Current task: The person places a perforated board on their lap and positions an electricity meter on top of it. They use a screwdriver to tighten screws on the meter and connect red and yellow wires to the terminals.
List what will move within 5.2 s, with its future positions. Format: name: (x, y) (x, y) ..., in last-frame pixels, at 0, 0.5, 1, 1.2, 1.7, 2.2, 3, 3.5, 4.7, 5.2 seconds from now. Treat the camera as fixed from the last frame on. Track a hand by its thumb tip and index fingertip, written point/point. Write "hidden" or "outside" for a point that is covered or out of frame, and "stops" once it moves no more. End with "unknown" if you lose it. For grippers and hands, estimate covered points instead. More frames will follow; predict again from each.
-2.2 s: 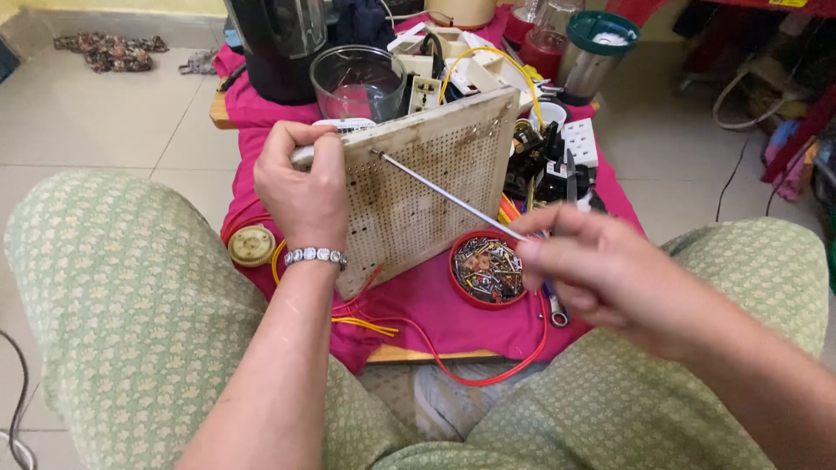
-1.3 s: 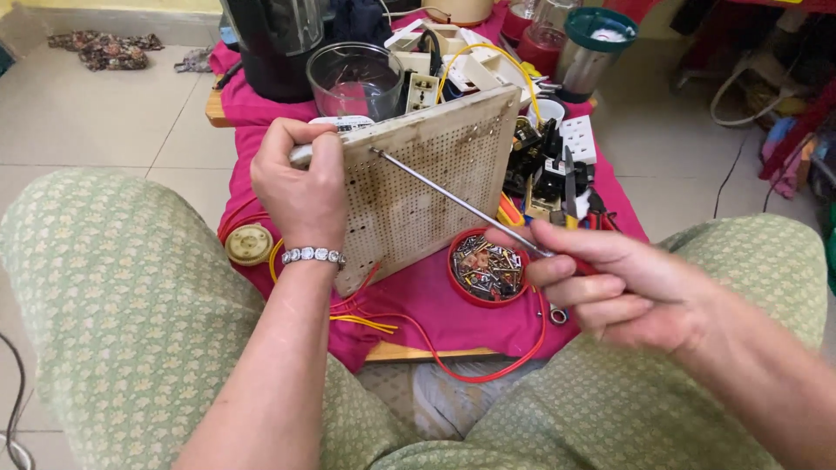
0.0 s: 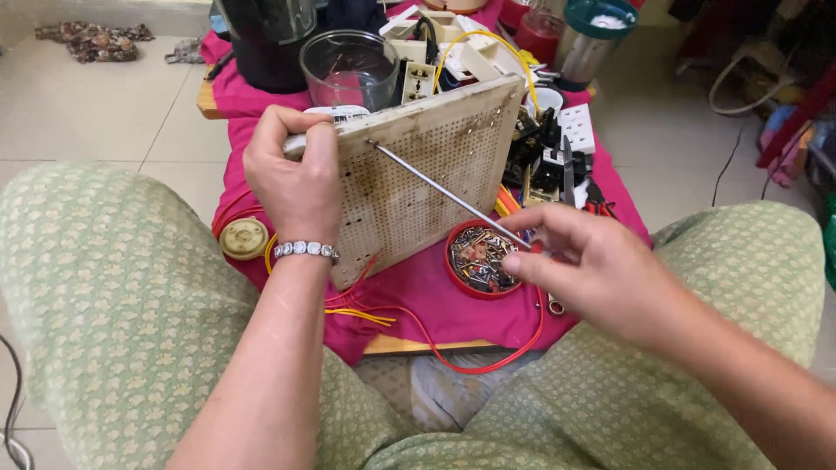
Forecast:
white perforated board: (421, 180) (421, 183) (423, 181) (423, 183) (424, 180) (423, 179) (426, 183) (427, 183) (402, 146) (402, 153)
long screwdriver with red handle: (499, 227) (502, 227) (502, 227) (502, 227) (502, 216) (503, 219) (501, 236) (503, 238) (544, 213) (534, 217)
left hand: (315, 130)/(325, 130) (320, 132)/(327, 130) (320, 132)/(327, 130) (321, 135)/(329, 133) (319, 131)/(329, 131) (317, 129)/(327, 129) (326, 133)/(331, 133) (327, 135)/(335, 133) (255, 135)/(254, 138) (257, 131)/(259, 135)
right hand: (511, 265)/(496, 238) (515, 258)/(496, 230) (521, 248)/(497, 242) (518, 237)/(483, 243) (529, 250)/(502, 207) (525, 251)/(504, 216) (522, 237)/(478, 238) (530, 230)/(478, 237) (534, 228)/(537, 205) (522, 215)/(527, 201)

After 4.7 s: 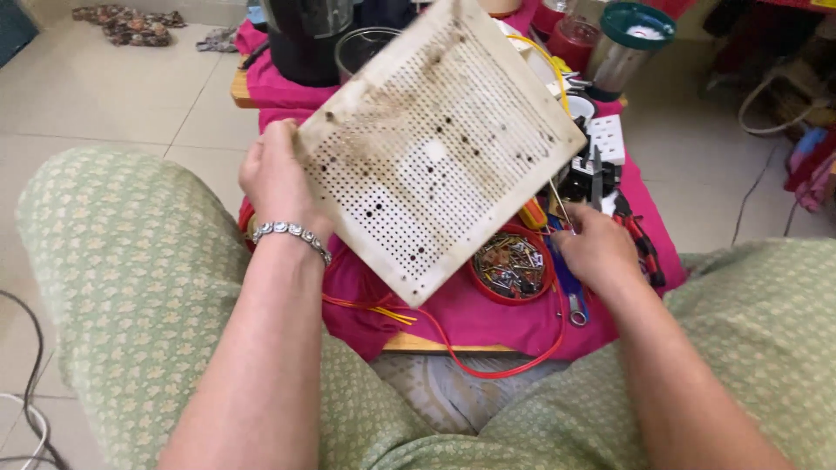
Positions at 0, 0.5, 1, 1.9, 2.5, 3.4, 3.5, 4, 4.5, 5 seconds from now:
white perforated board: (434, 148) (433, 155) (434, 160) (410, 141) (499, 265) (627, 234) (628, 235) (624, 229) (603, 221) (546, 256)
red bowl of screws: (511, 265) (511, 265) (511, 265) (492, 226) (484, 219) (473, 208) (476, 209) (472, 222) (347, 226) (257, 163)
left hand: (289, 130)/(287, 133) (291, 126)/(292, 130) (295, 127)/(291, 129) (259, 114)/(261, 107) (380, 165)/(390, 165) (444, 225)/(432, 227) (450, 223)/(432, 219) (438, 222)/(421, 214) (291, 235)/(296, 238) (231, 187)/(209, 194)
right hand: (559, 236)/(563, 213) (548, 223)/(553, 208) (551, 202)/(544, 216) (528, 225)/(528, 231) (609, 186)/(566, 206) (734, 213)/(727, 237) (736, 213)/(731, 235) (732, 215)/(727, 239) (703, 202)/(699, 224) (620, 206)/(617, 221)

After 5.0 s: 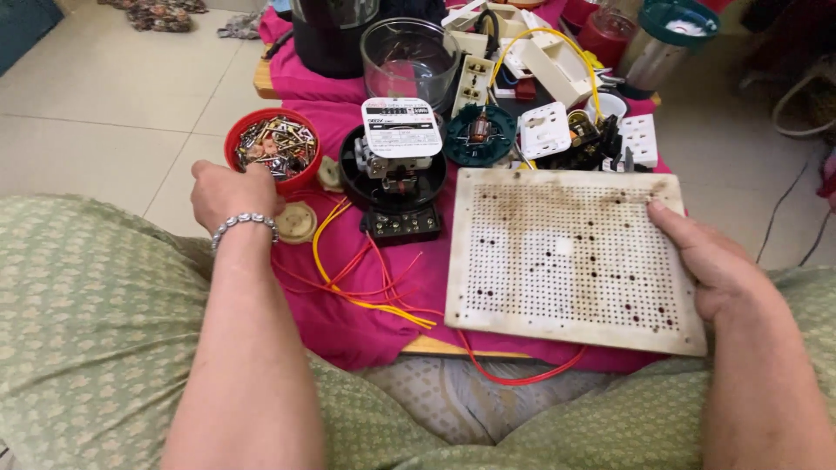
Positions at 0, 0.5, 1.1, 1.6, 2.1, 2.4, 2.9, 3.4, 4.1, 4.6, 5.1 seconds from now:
white perforated board: (571, 257) (544, 247) (560, 238) (561, 240) (553, 238) (558, 238) (572, 237) (499, 238) (486, 243) (441, 262) (473, 255)
red bowl of screws: (274, 148) (300, 118) (307, 113) stops
black electricity meter with white faceplate: (396, 164) (396, 164) (396, 164) (397, 154) (399, 155) (394, 158) (393, 147) (362, 103) (354, 104) (340, 104) (347, 101)
left hand: (247, 171)/(225, 178) (286, 129)/(258, 140) (400, 179)/(347, 51) (393, 189)/(356, 109) (341, 186)/(339, 218) (362, 163)/(353, 188) (346, 156)/(349, 187) (327, 109)/(336, 126) (310, 115)/(312, 135) (296, 109)/(301, 127) (302, 109)/(309, 127)
right hand: (657, 209)/(651, 224) (618, 186)/(598, 204) (637, 188)/(622, 203) (641, 190)/(625, 204) (635, 189)/(621, 205) (640, 189)/(626, 206) (662, 190)/(651, 206) (576, 181)/(579, 192) (561, 200)/(574, 197) (530, 218)/(528, 216) (548, 201)/(552, 196)

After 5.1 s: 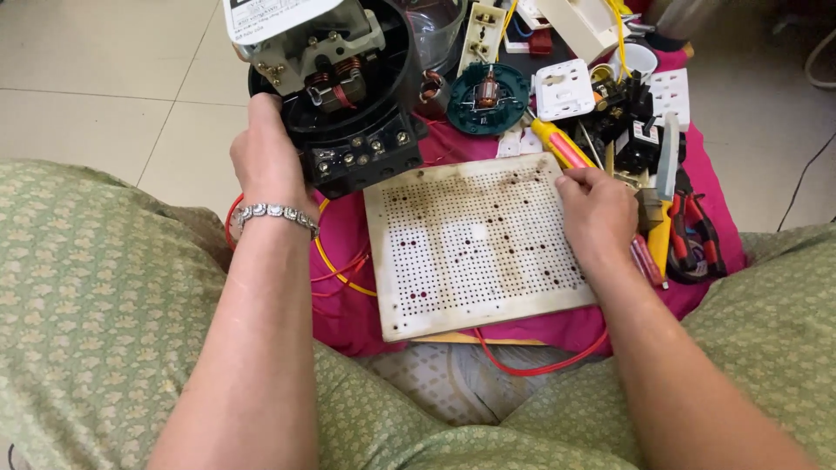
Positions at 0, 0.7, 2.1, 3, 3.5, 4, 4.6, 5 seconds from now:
white perforated board: (481, 243) (482, 272) (450, 243) (449, 241) (452, 237) (454, 240) (489, 243) (489, 243)
black electricity meter with white faceplate: (333, 78) (474, 157) (481, 217) (487, 201) (473, 211) (463, 221) (451, 221) (444, 217)
left hand: (280, 92)/(292, 110) (427, 173)/(412, 178) (364, 168)/(367, 154) (360, 164)/(362, 158) (361, 161)/(363, 154) (363, 164)/(365, 157) (353, 170)/(364, 169) (366, 183)/(365, 211)
right hand: (563, 181)/(567, 175) (534, 139)/(520, 160) (540, 200)/(528, 210) (537, 185)/(530, 198) (526, 202)/(525, 218) (510, 219)/(514, 234) (501, 214)/(501, 238) (521, 207)/(512, 221)

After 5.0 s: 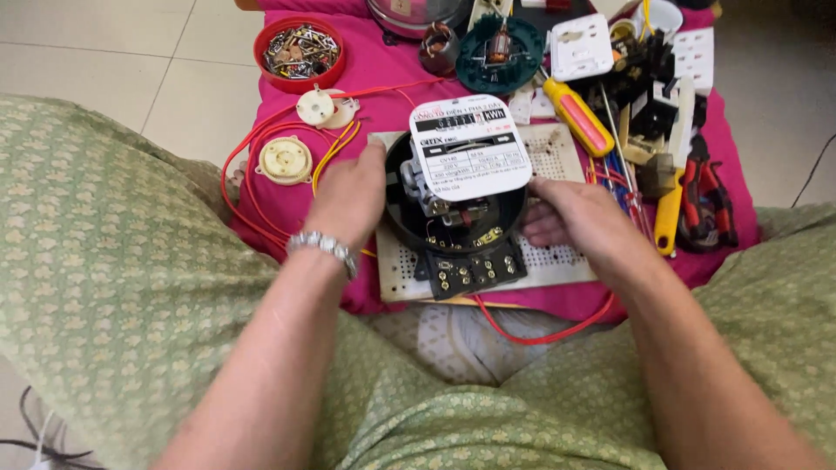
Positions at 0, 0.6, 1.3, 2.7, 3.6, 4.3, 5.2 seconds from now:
left hand: (381, 147)/(377, 180) (392, 202)/(382, 183) (385, 191)/(381, 180) (388, 200)/(383, 180) (386, 198)/(384, 181) (385, 200)/(381, 182) (386, 193)/(387, 166)
right hand: (538, 181)/(526, 197) (530, 193)/(517, 214) (512, 209)/(516, 208) (527, 208)/(526, 193) (522, 211)/(521, 196) (518, 216)/(519, 201) (526, 205)/(529, 185)

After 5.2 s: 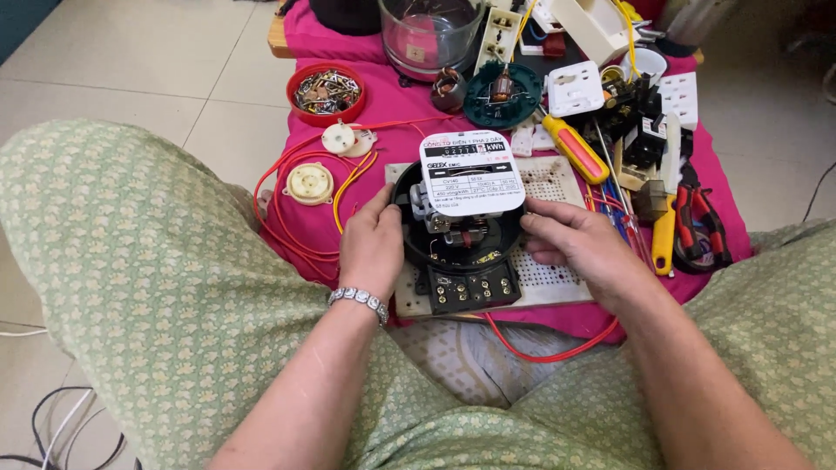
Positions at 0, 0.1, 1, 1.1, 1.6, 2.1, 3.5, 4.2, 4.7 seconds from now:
long screwdriver with red handle: (618, 193) (618, 193) (608, 171) (606, 171) (605, 168) (615, 158) (464, 41) (520, 30) (489, 53)
black electricity meter with white faceplate: (461, 215) (461, 216) (460, 227) (458, 223) (461, 224) (468, 235) stops
left hand: (394, 210)/(395, 187) (391, 202)/(395, 175) (418, 154)/(423, 151) (420, 157)/(423, 159) (422, 142)/(421, 165) (429, 151)/(429, 162) (447, 149)/(448, 148) (427, 158)/(434, 157) (427, 160)/(434, 158)
right hand: (522, 220)/(526, 203) (528, 218)/(528, 204) (616, 193)/(619, 192) (622, 185)/(624, 183) (617, 189)/(625, 183) (627, 175)/(626, 174) (461, 95)/(452, 86) (516, 66)/(519, 47) (478, 103)/(476, 89)

